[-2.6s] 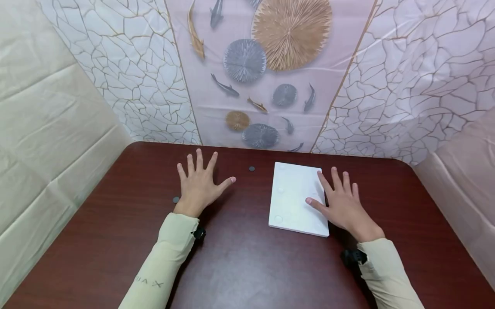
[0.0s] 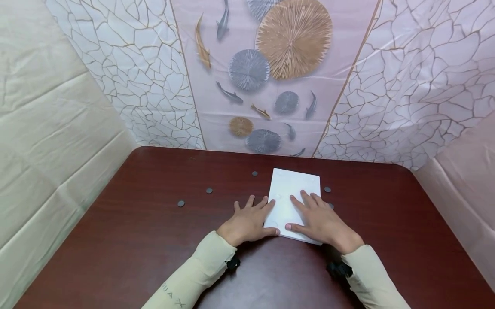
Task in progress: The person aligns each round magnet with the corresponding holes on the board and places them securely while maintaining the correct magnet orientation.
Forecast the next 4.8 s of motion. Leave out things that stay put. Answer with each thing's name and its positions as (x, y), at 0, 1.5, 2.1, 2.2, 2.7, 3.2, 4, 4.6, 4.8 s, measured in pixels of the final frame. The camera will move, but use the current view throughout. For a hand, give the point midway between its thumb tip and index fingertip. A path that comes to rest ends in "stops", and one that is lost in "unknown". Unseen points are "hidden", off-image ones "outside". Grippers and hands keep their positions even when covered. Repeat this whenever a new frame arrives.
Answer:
white rectangular board with round holes: (295, 204) (295, 205) (294, 203) (294, 203) (293, 202) (291, 203) (285, 207) (279, 209) (279, 210)
right hand: (293, 210) (298, 183) (298, 180) (298, 181) (297, 180) (297, 180) (296, 186) stops

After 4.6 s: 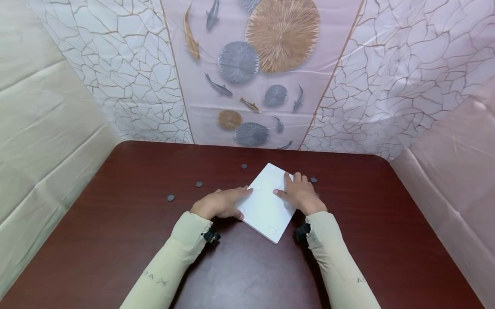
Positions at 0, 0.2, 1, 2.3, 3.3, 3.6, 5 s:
white rectangular board with round holes: (268, 201) (268, 202) (262, 202) (264, 209) (261, 211) (259, 210) (255, 209)
left hand: (253, 202) (251, 201) (238, 197) (232, 197) (226, 205) stops
right hand: (286, 181) (284, 181) (284, 185) (289, 200) (290, 193) stops

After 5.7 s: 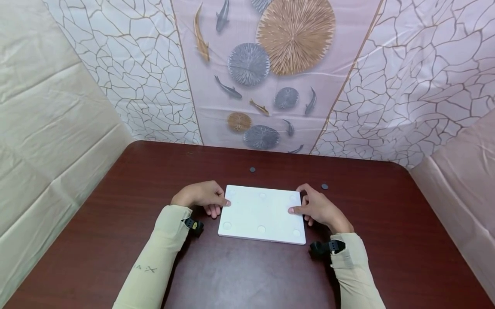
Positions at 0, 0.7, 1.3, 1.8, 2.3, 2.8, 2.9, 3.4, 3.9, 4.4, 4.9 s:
left hand: (230, 207) (228, 204) (218, 167) (225, 166) (227, 170) (233, 177) (235, 179) (238, 189) stops
right hand: (296, 200) (295, 198) (295, 197) (296, 197) (296, 197) (296, 196) (296, 196) (296, 196) (300, 193) (322, 179) (330, 179)

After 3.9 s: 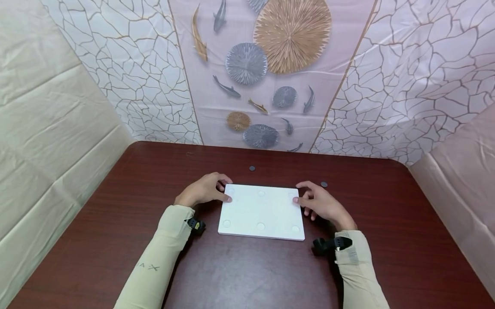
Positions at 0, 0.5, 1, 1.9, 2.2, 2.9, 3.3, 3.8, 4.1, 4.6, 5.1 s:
small round gray magnet: (324, 184) (324, 184) (324, 184) (324, 184) (324, 184) (324, 185) hidden hidden hidden hidden (306, 174)
right hand: (299, 192) (321, 177) (329, 177) (326, 184) (327, 183) (328, 186) (331, 188) (324, 181) (322, 178) (318, 177) (309, 175)

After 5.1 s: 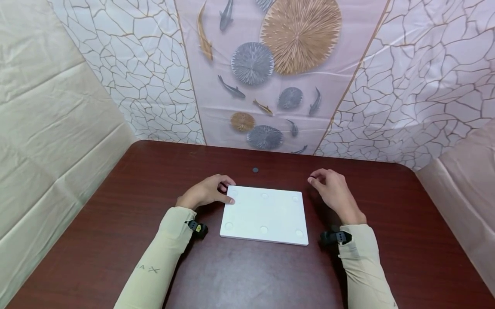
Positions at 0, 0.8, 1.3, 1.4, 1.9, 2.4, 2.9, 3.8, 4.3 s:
small round gray magnet: (311, 177) (299, 173) (287, 176) (283, 176) (266, 177) (253, 179) (243, 184) (235, 192) (235, 193)
right hand: (314, 178) (299, 175) (289, 177) (286, 177) (274, 177) (260, 178) (252, 185) (244, 189) (243, 190)

